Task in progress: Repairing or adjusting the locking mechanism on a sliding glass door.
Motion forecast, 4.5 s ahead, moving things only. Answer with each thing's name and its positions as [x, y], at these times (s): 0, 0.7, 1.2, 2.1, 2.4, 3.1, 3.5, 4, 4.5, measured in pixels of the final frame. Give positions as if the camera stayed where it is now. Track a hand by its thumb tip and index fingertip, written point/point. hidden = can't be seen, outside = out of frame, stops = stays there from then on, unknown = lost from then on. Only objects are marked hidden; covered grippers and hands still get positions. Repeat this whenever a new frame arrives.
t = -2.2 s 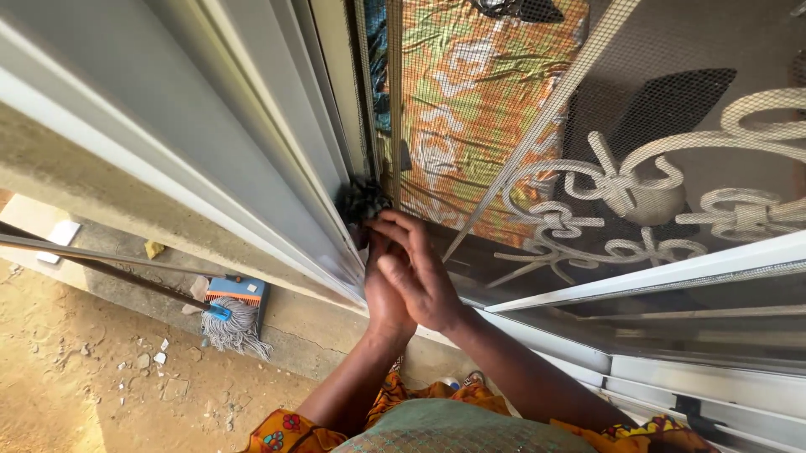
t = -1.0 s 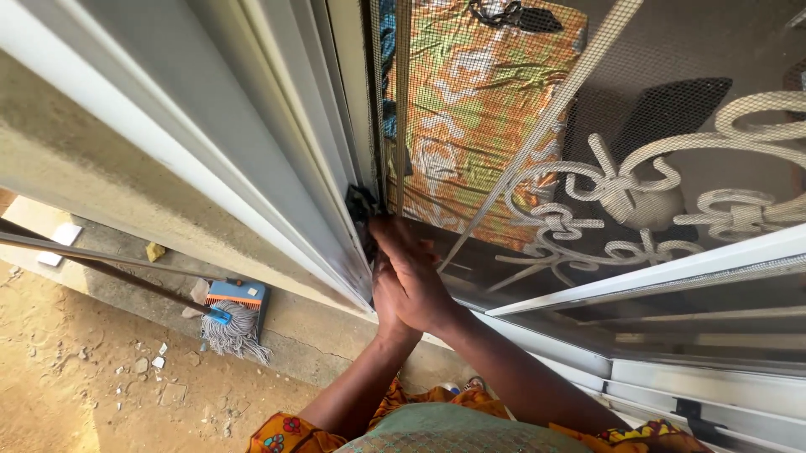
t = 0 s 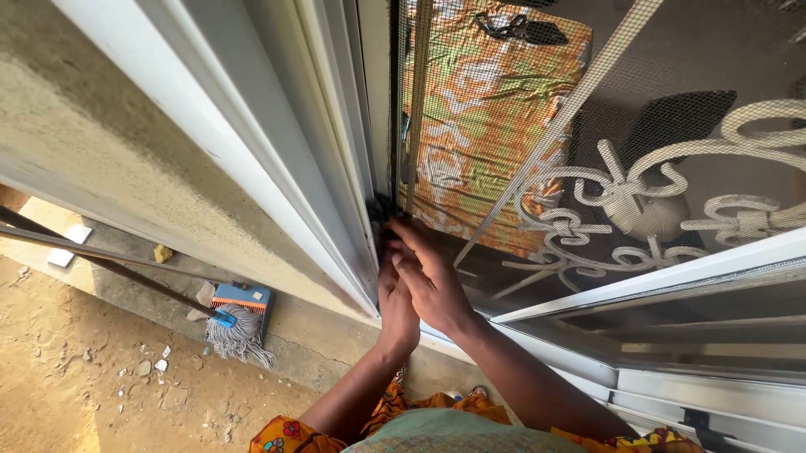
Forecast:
dark patterned cloth rag: [380, 211] [381, 231] [382, 206] [371, 193] [382, 202] [370, 243] [389, 253] [381, 283] [356, 294]
left hand: [406, 260]/[417, 251] [401, 273]/[414, 265] [412, 274]/[411, 236] [437, 295]/[431, 244] [433, 281]/[408, 221] [407, 307]/[402, 290] [377, 272]/[399, 282] [365, 299]/[400, 296] [372, 312]/[338, 314]
right hand: [398, 261]/[391, 226] [394, 262]/[387, 248] [436, 208]/[406, 218] [368, 236]/[361, 184] [381, 238]/[376, 219] [405, 292]/[384, 278] [408, 314]/[431, 305] [409, 317]/[389, 291] [400, 300]/[396, 266]

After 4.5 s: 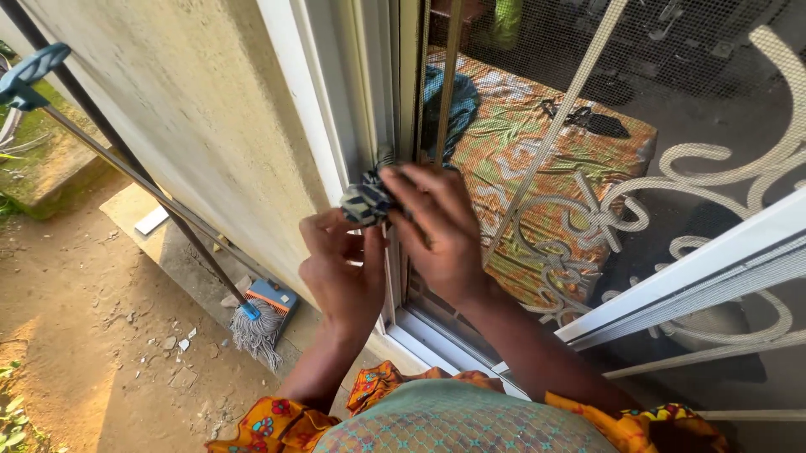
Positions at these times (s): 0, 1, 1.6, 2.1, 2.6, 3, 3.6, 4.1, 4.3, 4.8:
dark patterned cloth rag: [369, 199] [377, 173] [374, 154] [383, 199] [385, 166] [378, 202] [386, 199] [372, 169] [373, 213] [375, 230]
left hand: [376, 222]/[353, 220] [379, 219]/[363, 190] [371, 195]/[361, 182] [383, 224]/[370, 223] [394, 215]/[375, 182] [390, 244]/[371, 213] [407, 262]/[375, 216] [422, 286]/[385, 221] [411, 282]/[402, 263] [350, 250]/[355, 259]
right hand: [396, 211]/[396, 171] [396, 202]/[393, 168] [396, 143]/[390, 117] [394, 187]/[395, 188] [405, 170]/[392, 138] [385, 215]/[393, 196] [396, 212]/[403, 187] [376, 209]/[369, 163] [373, 244]/[376, 196] [389, 233]/[389, 194]

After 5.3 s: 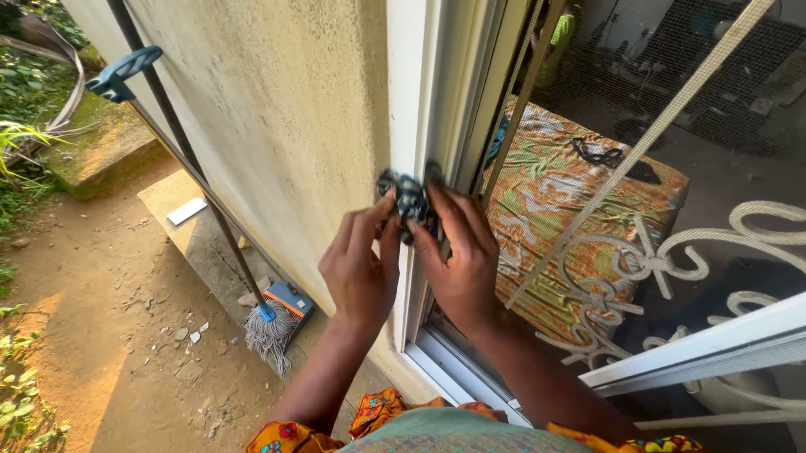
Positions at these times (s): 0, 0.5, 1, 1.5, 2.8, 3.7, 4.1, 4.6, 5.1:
dark patterned cloth rag: [409, 201] [412, 225] [403, 260] [405, 235] [415, 264] [415, 279] [417, 253] [416, 270] [416, 258]
left hand: [392, 216]/[389, 191] [393, 233]/[392, 217] [390, 269]/[386, 258] [397, 255]/[388, 241] [427, 316]/[425, 283] [432, 334]/[424, 305] [439, 324]/[428, 267] [433, 325]/[434, 299] [422, 309]/[426, 282]
right hand: [415, 220]/[432, 179] [415, 239]/[425, 210] [412, 272]/[420, 244] [415, 261]/[420, 233] [422, 284]/[418, 260] [427, 293]/[421, 275] [429, 269]/[422, 242] [420, 287]/[418, 262] [422, 274]/[425, 250]

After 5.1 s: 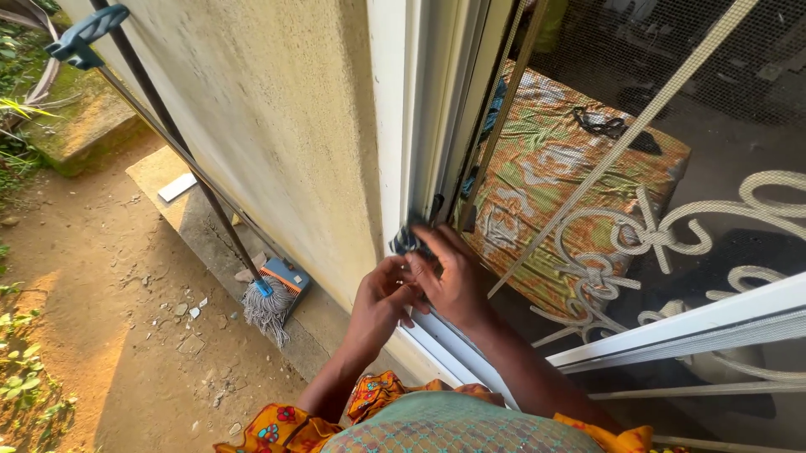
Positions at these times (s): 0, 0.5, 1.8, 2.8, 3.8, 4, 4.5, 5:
dark patterned cloth rag: [407, 237] [416, 275] [393, 261] [393, 272] [396, 288] [400, 297] [403, 281] [408, 288]
left hand: [414, 289]/[418, 261] [407, 296]/[418, 300] [385, 266]/[375, 255] [382, 274]/[379, 266] [389, 290]/[385, 282] [390, 294]/[389, 288] [393, 288]/[397, 283] [402, 297]/[405, 291]
right hand: [413, 254]/[416, 228] [422, 289]/[420, 265] [403, 265]/[407, 246] [399, 271]/[406, 256] [402, 286]/[409, 276] [405, 295]/[409, 288] [419, 277]/[416, 268] [410, 298]/[415, 280]

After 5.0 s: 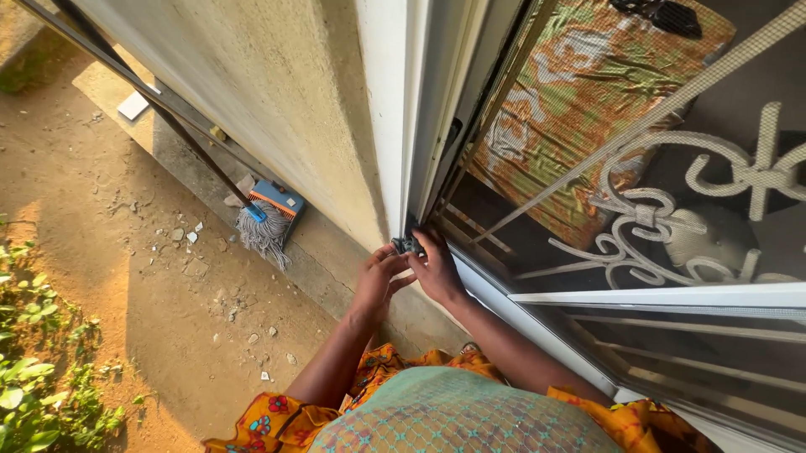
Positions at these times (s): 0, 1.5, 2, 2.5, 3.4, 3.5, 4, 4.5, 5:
dark patterned cloth rag: [407, 244] [434, 232] [440, 227] [442, 224] [439, 236] [439, 233] [425, 241] [423, 252] [425, 243]
left hand: [401, 258]/[404, 247] [421, 248]/[429, 248] [423, 234]/[446, 239] [418, 243]/[441, 240] [405, 252]/[419, 251] [407, 254]/[424, 252] [402, 250]/[419, 248] [399, 253]/[407, 254] [437, 272]/[434, 243]
right hand: [410, 255]/[415, 233] [425, 237]/[435, 227] [446, 224]/[452, 200] [448, 228]/[451, 211] [454, 237]/[457, 232] [460, 236]/[462, 232] [435, 227]/[429, 217] [444, 231]/[435, 225] [430, 240]/[435, 219]

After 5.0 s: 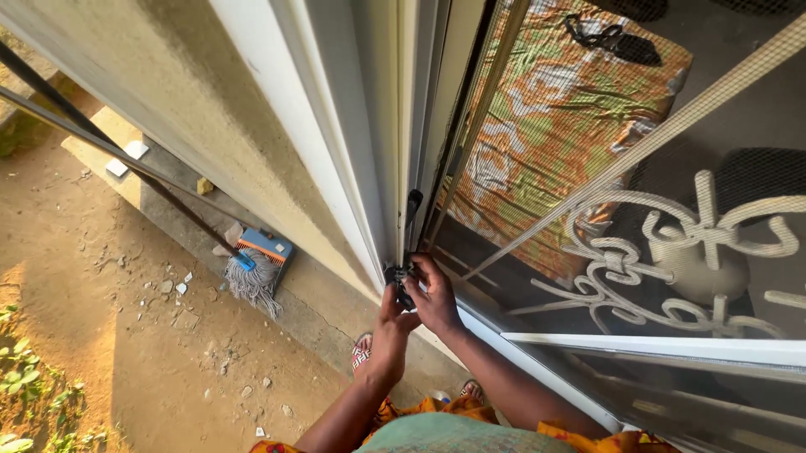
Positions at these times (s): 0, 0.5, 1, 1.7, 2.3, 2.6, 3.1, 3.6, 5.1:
left hand: [414, 311]/[411, 282] [399, 296]/[411, 288] [410, 308]/[405, 280] [412, 309]/[401, 270] [416, 309]/[394, 274] [413, 300]/[394, 273] [418, 311]/[393, 272] [416, 311]/[392, 271] [413, 303]/[403, 281]
right hand: [408, 278]/[410, 257] [403, 286]/[402, 265] [406, 276]/[402, 257] [410, 269]/[410, 255] [408, 277]/[400, 265] [404, 280]/[400, 268] [407, 276]/[403, 262] [406, 281]/[398, 269] [403, 291]/[406, 276]

